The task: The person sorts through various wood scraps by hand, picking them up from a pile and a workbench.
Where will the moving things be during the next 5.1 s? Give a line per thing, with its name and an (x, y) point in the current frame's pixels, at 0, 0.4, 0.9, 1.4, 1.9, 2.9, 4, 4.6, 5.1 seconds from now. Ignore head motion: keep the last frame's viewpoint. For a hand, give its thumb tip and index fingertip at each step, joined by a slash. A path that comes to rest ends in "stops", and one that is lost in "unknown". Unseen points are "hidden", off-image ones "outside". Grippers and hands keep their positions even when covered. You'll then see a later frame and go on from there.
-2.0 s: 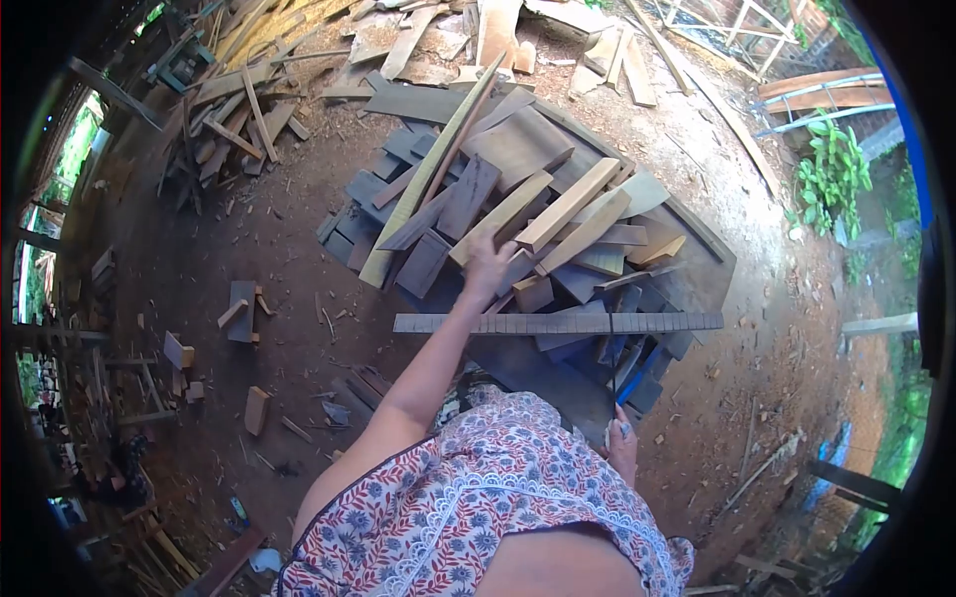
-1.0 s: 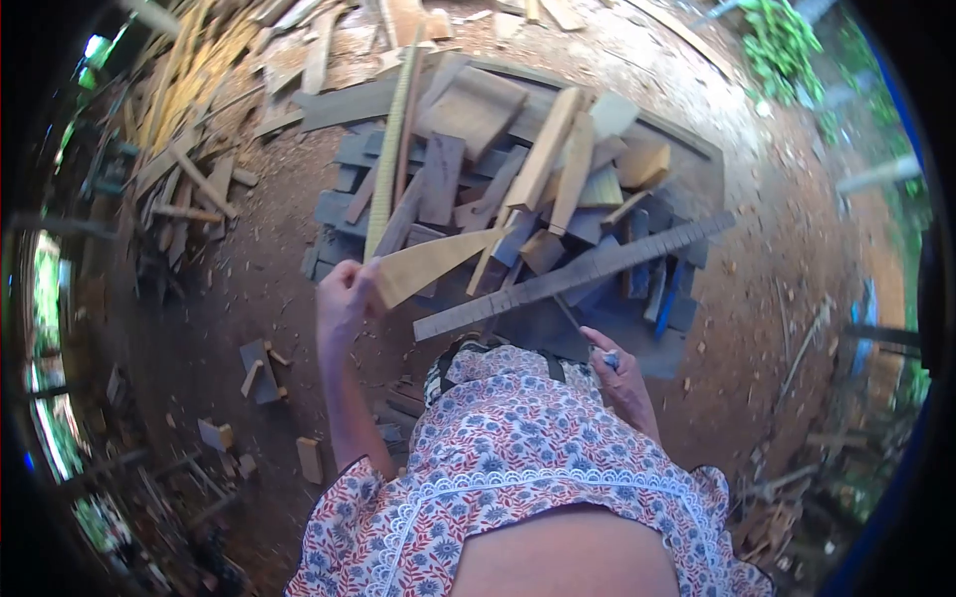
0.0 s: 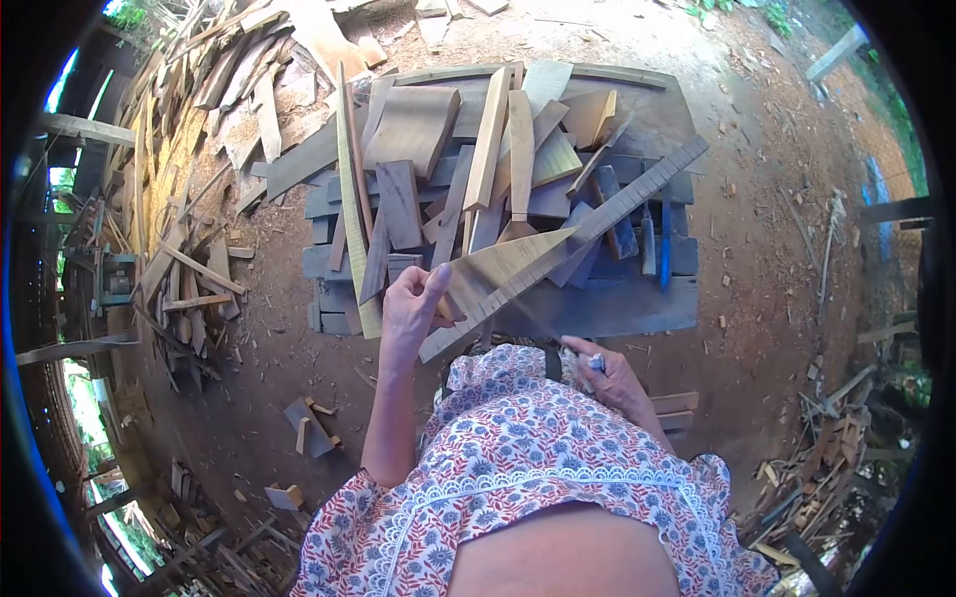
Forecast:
long flat metal file: (535, 321) (596, 286) (600, 285) (606, 285) (583, 305) (559, 324) (614, 282) (588, 290) (547, 296)
yellowish wooden wedge: (500, 266) (496, 273) (484, 285) (475, 298) (472, 302) (480, 308) (359, 182) (360, 198) (360, 198)
thick reddish-brown wood block: (399, 203) (399, 203) (399, 203) (399, 203) (399, 203) (399, 203) (399, 203) (394, 192) (369, 236)
left hand: (444, 265)/(439, 287) (459, 303)/(438, 284) (453, 318)/(434, 288) (451, 321)/(427, 276) (460, 321)/(412, 255) (449, 335)/(436, 278) (392, 178)/(397, 184) (414, 199)/(367, 191) (322, 239)/(368, 210)
right hand: (576, 363)/(566, 344) (622, 338)/(619, 322) (622, 336)/(618, 321) (627, 341)/(621, 326) (607, 350)/(602, 334) (602, 359)/(592, 337) (639, 340)/(631, 333) (619, 348)/(612, 336) (574, 342)/(571, 315)

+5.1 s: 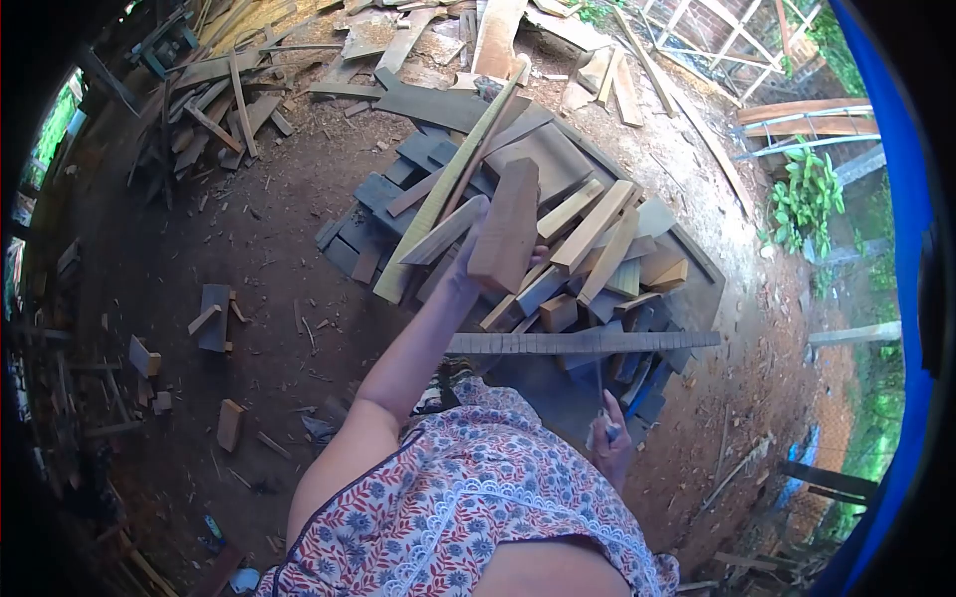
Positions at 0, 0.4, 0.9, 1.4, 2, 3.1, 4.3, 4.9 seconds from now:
long flat metal file: (600, 373) (515, 357) (654, 328) (521, 353) (623, 322) (665, 319) (648, 328) (643, 380)
thick reddish-brown wood block: (506, 227) (530, 279) (536, 317) (528, 282) (514, 303) (533, 304) (548, 305) (555, 218)
left hand: (483, 197)/(531, 211) (509, 242)/(556, 263) (527, 274)/(567, 294) (511, 257)/(543, 268) (496, 274)/(525, 277) (511, 279)/(552, 287) (545, 270)/(556, 282) (567, 201)/(554, 196)
right hand: (602, 417)/(605, 397) (576, 418)/(573, 391) (643, 367)/(653, 344) (593, 411)/(588, 384) (628, 350)/(632, 328) (665, 347)/(672, 329) (651, 373)/(658, 350) (632, 437)/(639, 425)

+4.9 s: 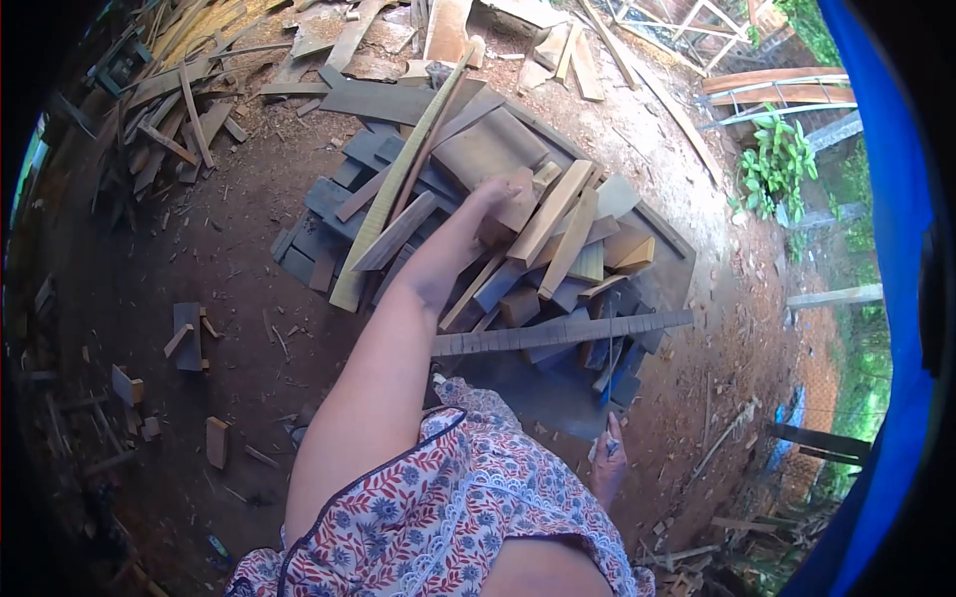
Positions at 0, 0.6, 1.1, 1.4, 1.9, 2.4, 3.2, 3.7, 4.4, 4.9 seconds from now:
long flat metal file: (611, 373) (520, 314) (547, 325) (564, 331) (560, 340) (592, 337) (639, 347) (653, 326) (557, 370) (543, 377)
gray tapered wood piece: (394, 231) (400, 228) (402, 231) (417, 253) (536, 331) (575, 329) (577, 346) (575, 361) (553, 351) (541, 357)
left hand: (520, 189)/(507, 185) (388, 258)/(369, 239) (393, 254)/(374, 231) (410, 269)/(411, 273) (515, 347)/(522, 338) (545, 344)/(562, 342) (572, 335)/(572, 318) (562, 346)/(568, 347) (536, 337)/(564, 343) (523, 353)/(551, 362)
right hand: (602, 433)/(610, 419) (549, 388)/(552, 368) (580, 396)/(580, 375) (594, 397)/(594, 376) (614, 383)/(609, 363) (631, 401)/(638, 380) (653, 388)/(656, 366) (656, 371)/(663, 349) (610, 415)/(613, 397) (604, 415)/(600, 399)

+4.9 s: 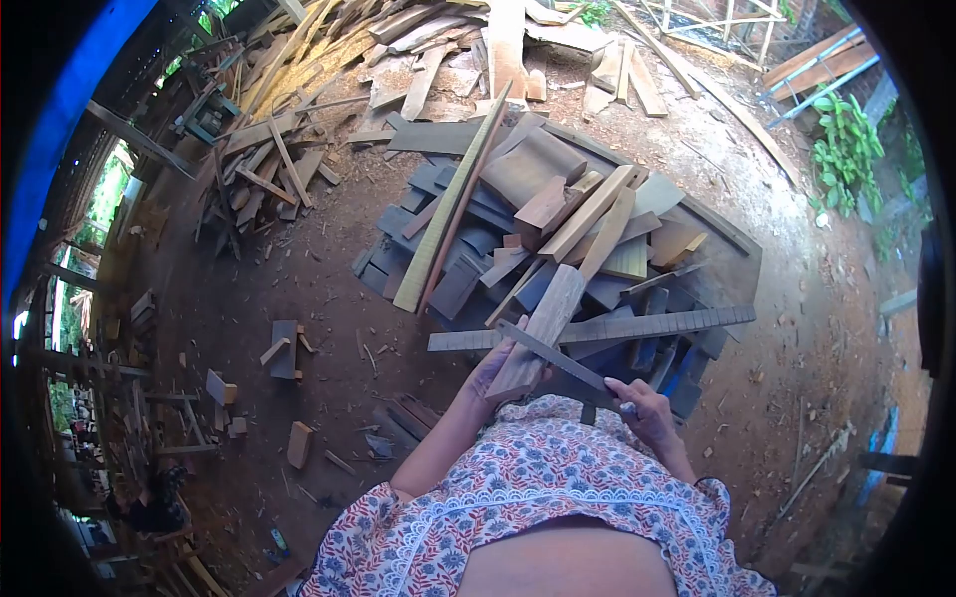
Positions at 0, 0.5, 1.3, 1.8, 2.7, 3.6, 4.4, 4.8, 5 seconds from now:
long flat metal file: (553, 355) (688, 325) (624, 311) (573, 297) (545, 308) (589, 273) (537, 325) (537, 327) (622, 288)
gray tapered wood piece: (539, 328) (597, 205) (598, 230) stops
short dark block with rough edge: (456, 287) (456, 287) (454, 282) (449, 251) (528, 289) (544, 288) (535, 267) (551, 277) (561, 294)
left hand: (520, 323)/(555, 337) (605, 235)/(593, 213) (468, 293)/(451, 272) (434, 239)/(454, 239) (515, 276)/(556, 277) (516, 273)/(547, 269) (496, 258)/(534, 251) (515, 261)/(560, 265) (527, 269)/(569, 274)
right hand: (621, 401)/(612, 381) (684, 376)/(690, 358) (637, 369)/(643, 353) (615, 372)/(617, 345) (618, 368)/(609, 339) (616, 348)/(618, 323) (614, 382)/(606, 354) (616, 382)/(606, 354) (655, 350)/(656, 318)

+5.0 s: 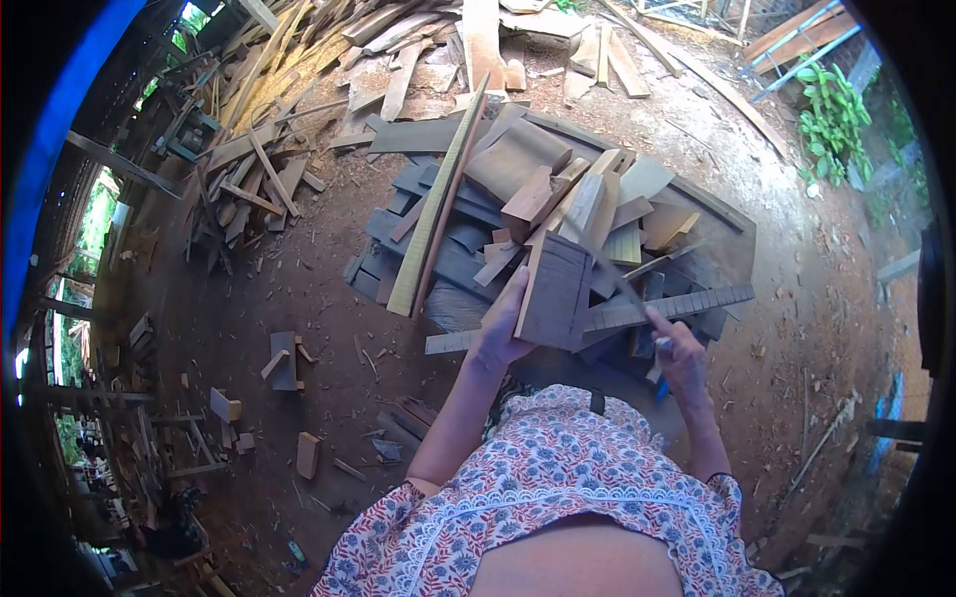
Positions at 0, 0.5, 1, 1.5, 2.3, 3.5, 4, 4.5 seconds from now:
long flat metal file: (617, 279) (578, 278) (540, 327) (570, 309) (574, 270) (588, 301) (611, 253) (606, 298)
short dark block with rough edge: (554, 291) (563, 289) (540, 275) (550, 294) (542, 274) (544, 261) (572, 303) (570, 293)
left hand: (518, 267)/(561, 269) (529, 276)/(571, 276) (512, 263)/(542, 267) (526, 273)/(556, 280) (512, 265)/(544, 263) (499, 261)/(560, 243) (536, 288)/(575, 279) (571, 331)/(541, 257)
right hand: (655, 340)/(654, 308) (634, 365)/(627, 331) (620, 385)/(608, 359) (632, 364)/(613, 342) (646, 348)/(635, 315) (662, 368)/(654, 341) (663, 338)/(660, 309) (679, 365)/(671, 337)

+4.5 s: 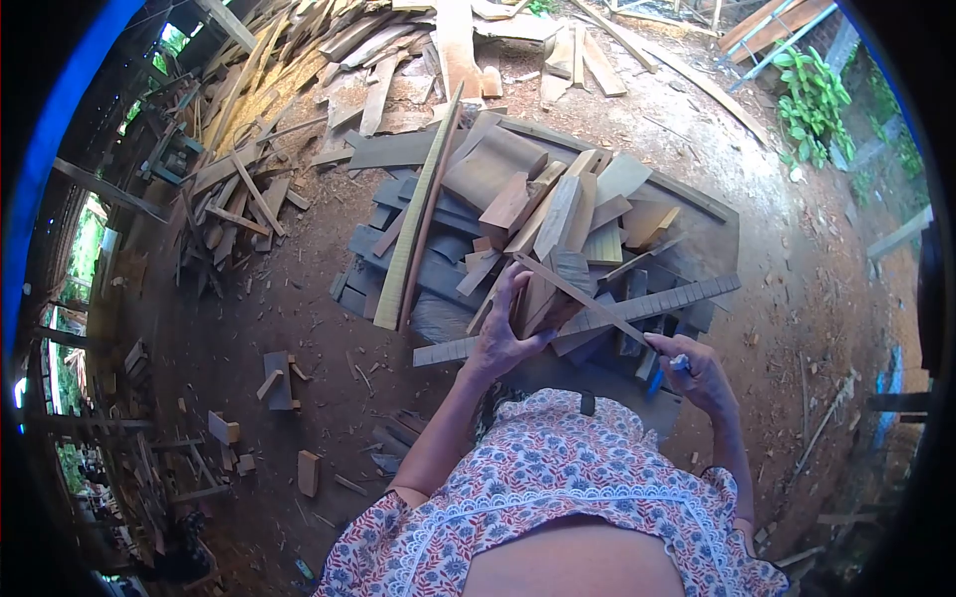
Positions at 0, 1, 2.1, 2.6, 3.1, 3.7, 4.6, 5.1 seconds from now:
long flat metal file: (583, 300) (671, 355) (455, 265) (481, 303) (452, 273) (239, 250) (419, 192) (363, 186)
short dark block with rough edge: (550, 297) (535, 204) stops
long tapered yellow-green stick: (417, 210) (417, 210) (393, 201) (406, 219) (379, 238) (223, 249) (265, 235) (273, 236)
left hand: (550, 335)/(515, 263) (552, 209)/(535, 187) (383, 274)/(377, 285) (349, 322)/(342, 326) (304, 329)/(300, 331) (192, 253)/(202, 265) (202, 256)/(210, 270) (194, 264)/(203, 265)
right hand: (662, 361)/(652, 334) (680, 392)/(684, 374) (462, 340)/(478, 325) (487, 345)/(496, 328) (456, 344)/(473, 327) (246, 317)/(243, 294) (436, 215)/(440, 201) (368, 212)/(376, 201)

